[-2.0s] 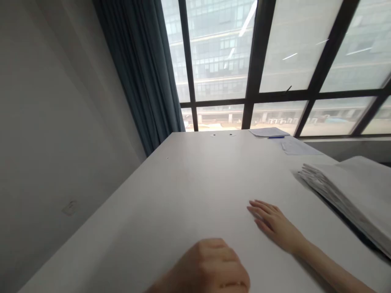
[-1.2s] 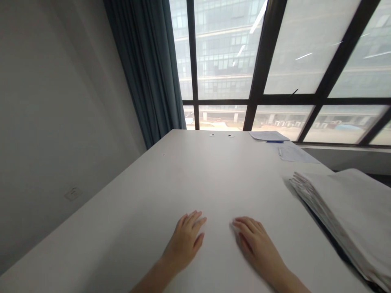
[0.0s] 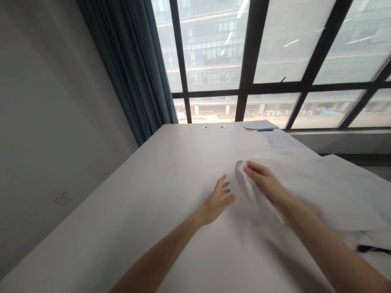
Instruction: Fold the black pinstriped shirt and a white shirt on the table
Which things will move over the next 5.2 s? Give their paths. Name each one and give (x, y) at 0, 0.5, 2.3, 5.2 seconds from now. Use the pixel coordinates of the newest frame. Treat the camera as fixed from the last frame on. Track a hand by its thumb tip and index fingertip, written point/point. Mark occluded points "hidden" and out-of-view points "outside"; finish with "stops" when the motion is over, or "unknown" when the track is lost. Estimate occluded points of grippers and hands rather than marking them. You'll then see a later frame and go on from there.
white shirt: (302, 195) (221, 209) (240, 210) (154, 167)
white shirt: (365, 191) (365, 191) (365, 191) (246, 210)
left hand: (233, 197)/(228, 178) (181, 186)/(181, 186) (81, 188)/(82, 187) (210, 186)/(209, 168)
right hand: (246, 167)/(248, 172) (222, 174)/(230, 174) (284, 156)/(287, 161) (249, 148)/(248, 150)

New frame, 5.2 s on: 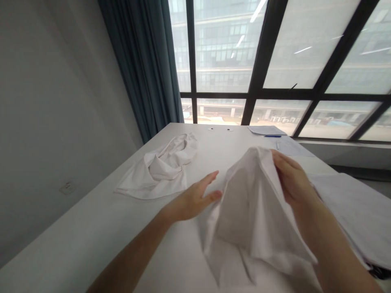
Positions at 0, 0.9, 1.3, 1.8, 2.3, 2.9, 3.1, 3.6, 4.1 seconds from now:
white shirt: (257, 220) (233, 223) (225, 224) (226, 220) (242, 214) (207, 215) (219, 223) (226, 229) (221, 219)
right hand: (266, 155)/(263, 157) (246, 160)/(243, 157) (224, 172)/(222, 175) (226, 174)/(223, 175) (241, 161)/(240, 163) (258, 153)/(258, 154) (262, 164)/(265, 163) (253, 194)/(247, 189) (296, 177)/(295, 176)

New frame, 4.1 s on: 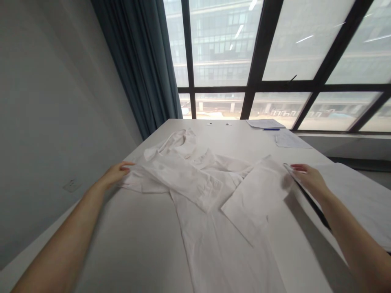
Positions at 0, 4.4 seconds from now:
white shirt: (220, 208) (156, 176)
white shirt: (360, 194) (279, 189)
left hand: (130, 163)/(133, 163) (224, 193)/(221, 173)
right hand: (292, 167)/(291, 167) (268, 164)/(269, 162)

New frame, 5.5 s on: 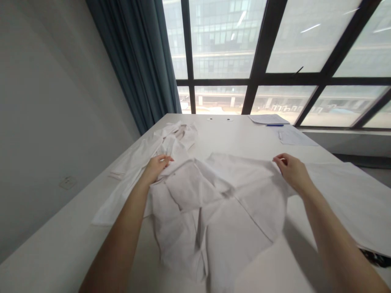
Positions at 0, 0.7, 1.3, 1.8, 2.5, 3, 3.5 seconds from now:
white shirt: (220, 212) (220, 221) (243, 214) (220, 180) (213, 188) (202, 181) (201, 189)
left hand: (172, 157)/(172, 162) (192, 187)/(188, 182) (210, 196)/(211, 187) (156, 158)/(160, 158) (172, 153)/(171, 148) (127, 157)/(127, 148) (188, 165)/(187, 146)
right hand: (275, 160)/(274, 163) (224, 185)/(222, 184) (254, 158)/(257, 158) (306, 155)/(314, 157) (233, 184)/(234, 185) (289, 159)/(292, 161) (195, 175)/(198, 169)

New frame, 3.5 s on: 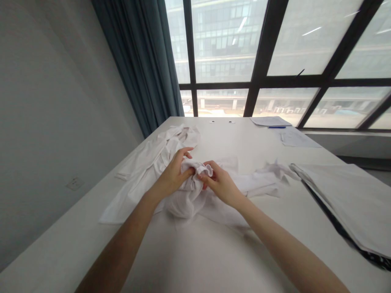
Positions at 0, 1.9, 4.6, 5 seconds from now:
white shirt: (205, 189) (179, 179) (154, 164) (154, 164)
white shirt: (353, 201) (353, 201) (218, 190) (223, 189)
left hand: (192, 165)/(191, 148) (192, 219)/(198, 204) (174, 164)/(172, 156) (198, 192)/(201, 182)

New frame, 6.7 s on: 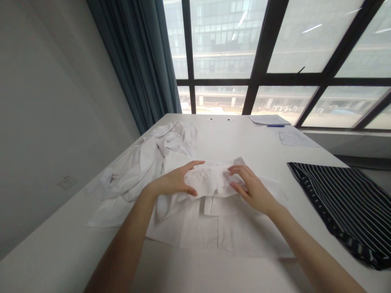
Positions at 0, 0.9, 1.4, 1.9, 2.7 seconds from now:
white shirt: (220, 208) (220, 195) (219, 195) (215, 202) (212, 184)
left hand: (200, 194)/(205, 162) (164, 155)/(168, 150) (130, 159)/(134, 154) (238, 193)/(233, 163) (199, 127)/(197, 123)
right hand: (231, 184)/(227, 176) (273, 160)/(270, 157) (283, 156)/(282, 153) (248, 168)/(246, 168) (247, 168)/(238, 156)

